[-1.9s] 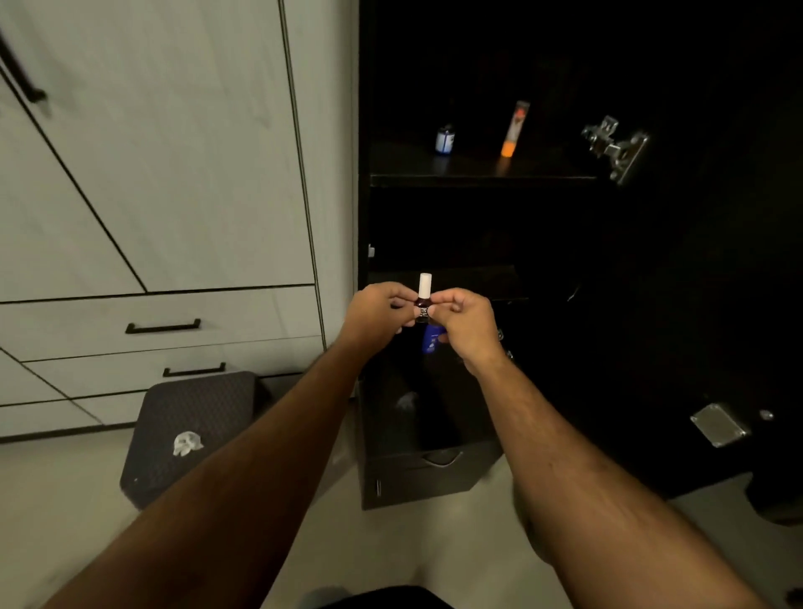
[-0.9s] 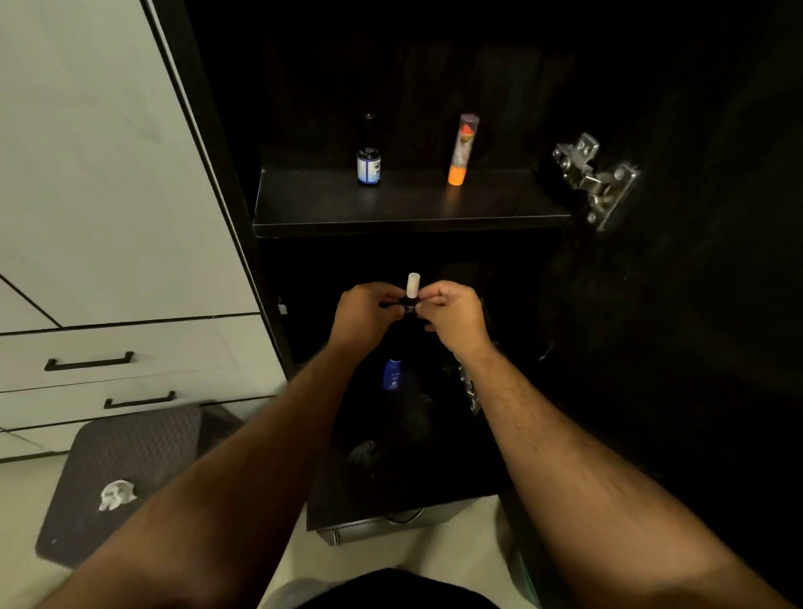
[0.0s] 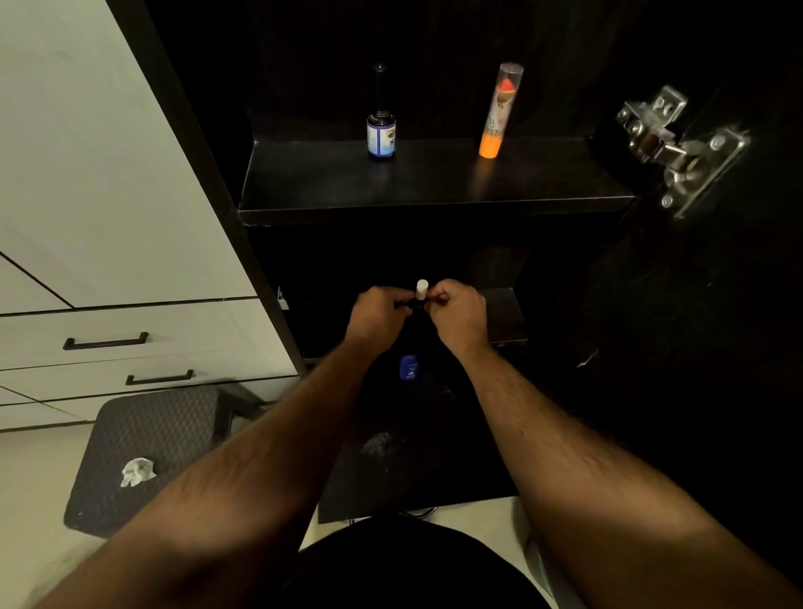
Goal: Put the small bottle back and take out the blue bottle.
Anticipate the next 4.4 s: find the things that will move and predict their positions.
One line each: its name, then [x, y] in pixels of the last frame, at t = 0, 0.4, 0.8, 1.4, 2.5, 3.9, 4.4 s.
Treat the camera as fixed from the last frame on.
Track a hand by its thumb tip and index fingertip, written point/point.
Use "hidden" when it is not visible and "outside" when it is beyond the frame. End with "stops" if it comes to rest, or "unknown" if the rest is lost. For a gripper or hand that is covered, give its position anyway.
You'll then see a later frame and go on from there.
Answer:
blue Nivea lotion bottle: [408, 367] [408, 367] [408, 367] [408, 367] [408, 367] [395, 423] [281, 494]
left hand: [406, 309]/[413, 294] [405, 308]/[413, 290] [403, 309]/[406, 292] [396, 376]/[396, 362] [387, 433]/[383, 417] [387, 434]/[382, 419] [272, 512]/[274, 496]
right hand: [434, 304]/[428, 298] [432, 305]/[427, 299] [436, 306]/[432, 298] [433, 367]/[433, 363] [423, 435]/[421, 430] [403, 424]/[405, 414] [295, 493]/[297, 481]

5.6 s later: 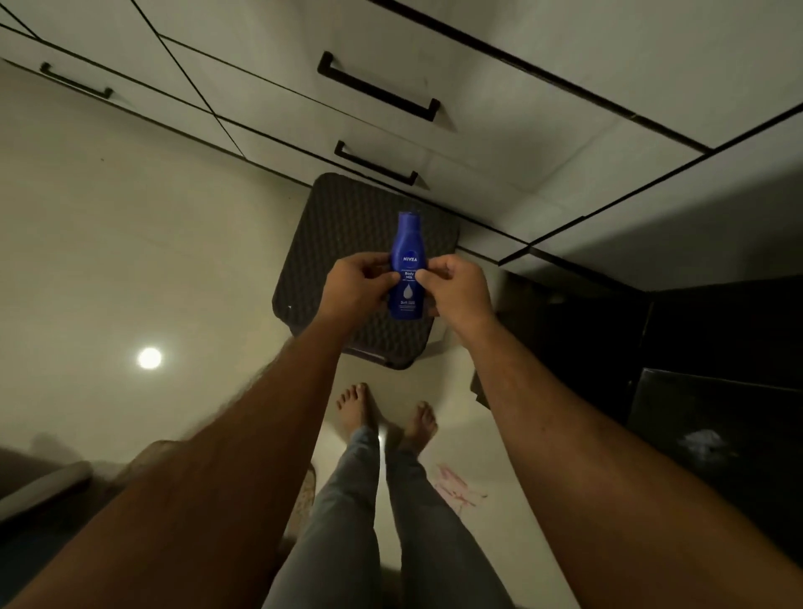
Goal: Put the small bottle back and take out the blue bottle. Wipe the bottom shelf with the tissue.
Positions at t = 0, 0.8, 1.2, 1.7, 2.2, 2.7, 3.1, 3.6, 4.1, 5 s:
blue Nivea lotion bottle: [406, 267] [400, 247] [400, 246] [400, 246] [400, 246] [400, 246] [400, 246] [400, 246] [400, 246] hidden
crumpled white tissue: [364, 295] [364, 295] [364, 295] [352, 283] [355, 290] [477, 368] [790, 578] outside [775, 592] outside
left hand: [394, 275]/[390, 255] [389, 249]/[384, 234] [378, 245]/[378, 235] [319, 270]/[320, 268] [309, 290]/[308, 283] [409, 362]/[409, 347] [650, 575]/[629, 531] outside [706, 544]/[712, 501] [745, 465]/[741, 409]
right hand: [420, 272]/[421, 265] [405, 252]/[410, 244] [415, 250]/[420, 240] [351, 280]/[360, 268] [357, 285]/[363, 282] [480, 374]/[482, 367] [802, 598]/[802, 579] outside outside/[785, 590] [782, 463]/outside

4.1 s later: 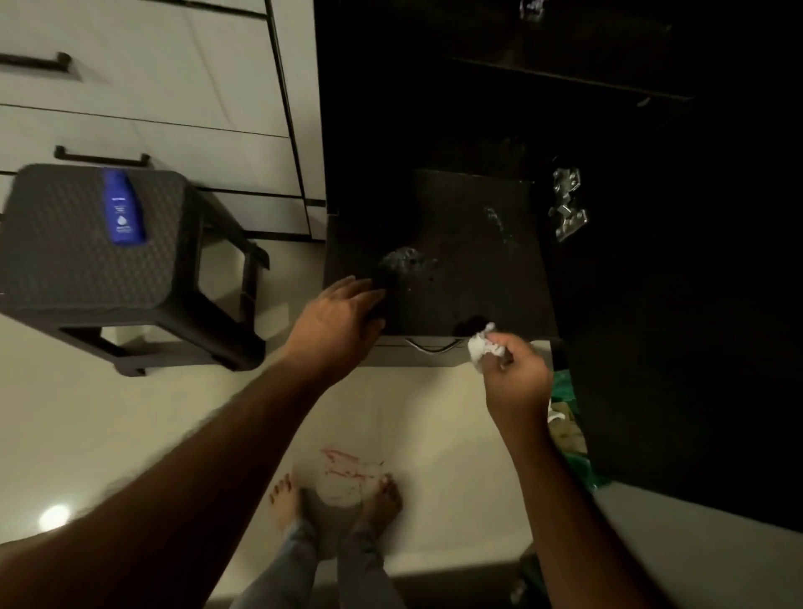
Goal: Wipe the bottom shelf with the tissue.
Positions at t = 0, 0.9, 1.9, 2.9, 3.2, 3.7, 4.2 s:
crumpled white tissue: [486, 348] [509, 234] [507, 199] [517, 185] [521, 195] [521, 219] [528, 263]
left hand: [382, 316]/[382, 282] [414, 249]/[405, 211] stops
right hand: [489, 352]/[485, 339] [468, 248]/[504, 232] [469, 209]/[493, 192] [489, 184]/[523, 183] [486, 191]/[521, 190] [479, 227]/[519, 214] [489, 280]/[527, 259]

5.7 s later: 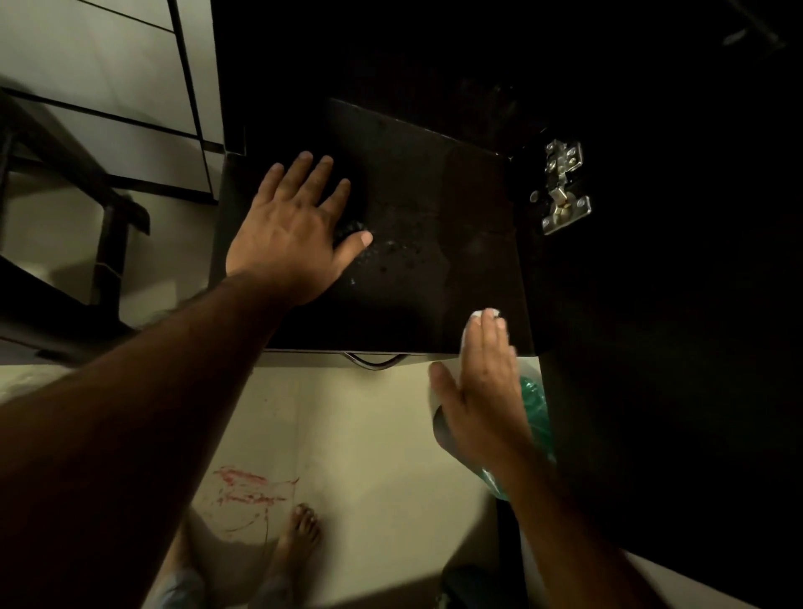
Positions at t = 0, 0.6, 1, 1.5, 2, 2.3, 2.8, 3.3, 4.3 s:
crumpled white tissue: [486, 316] [477, 236] [470, 218] [461, 166] [494, 160] [486, 159] [450, 149] [509, 163] [407, 125]
left hand: [368, 227]/[341, 170] [352, 228]/[327, 171] [352, 221]/[325, 167] [351, 217]/[325, 167] [350, 216]/[326, 166] [349, 216]/[325, 168] [344, 217]/[325, 167] [345, 217]/[325, 171] [338, 213]/[323, 172]
right hand: [435, 364]/[476, 312] [422, 259]/[471, 231] [432, 236]/[466, 208] [417, 181]/[455, 160] [457, 147]/[497, 157] [438, 142]/[479, 149] [408, 164]/[421, 164] [469, 149]/[487, 156] [391, 159]/[373, 127]

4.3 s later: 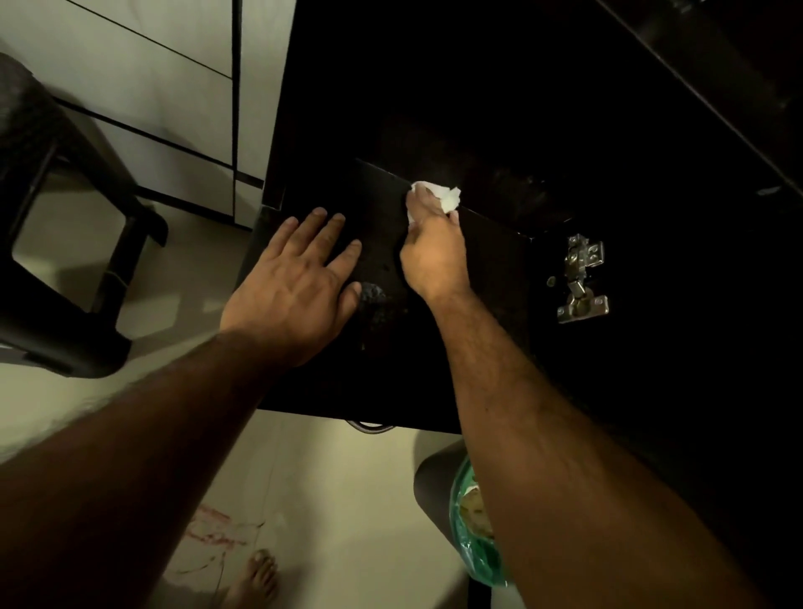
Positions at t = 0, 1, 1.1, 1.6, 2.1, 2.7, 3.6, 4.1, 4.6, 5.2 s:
crumpled white tissue: [438, 198] [441, 232] [425, 235] [436, 248] [426, 284] [375, 311] [408, 320] [379, 326] [350, 337] [317, 319]
left hand: [361, 281]/[352, 234] [350, 269]/[347, 228] [352, 271]/[347, 235] [316, 285]/[296, 228] [305, 280]/[289, 230] [265, 302]/[246, 243] [209, 351]/[195, 282] [181, 377]/[174, 302] [146, 400]/[145, 327] [102, 390]/[101, 315]
right hand: [418, 227]/[405, 195] [414, 217]/[454, 205] [395, 223]/[431, 200] [408, 245]/[442, 218] [395, 280]/[433, 251] [338, 325]/[378, 280] [373, 320]/[418, 287] [339, 333]/[386, 291] [304, 358]/[345, 302] [268, 328]/[326, 277]

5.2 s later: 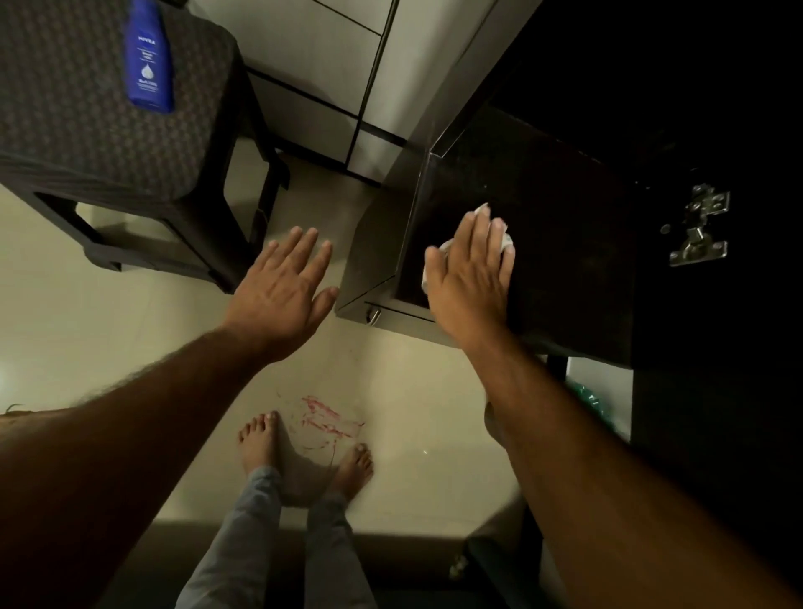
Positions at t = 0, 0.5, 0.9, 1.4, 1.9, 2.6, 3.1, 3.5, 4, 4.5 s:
crumpled white tissue: [469, 246] [437, 230] [464, 168] [463, 172] [476, 145] [518, 166] [476, 137] [551, 167] [556, 160] [488, 124]
left hand: [337, 283]/[325, 234] [336, 273]/[323, 221] [332, 255]/[319, 204] [351, 252]/[339, 202] [394, 237]/[373, 195] [442, 200]/[416, 156] [430, 207]/[406, 168] [434, 201]/[410, 162] [408, 195]/[388, 158] [395, 191]/[375, 154]
right hand: [435, 250]/[476, 214] [406, 228]/[454, 193] [437, 151]/[490, 138] [435, 150]/[513, 127] [453, 149]/[474, 115] [488, 173]/[519, 143] [456, 147]/[457, 103] [534, 174]/[545, 137] [547, 164]/[563, 155] [471, 148]/[473, 139]

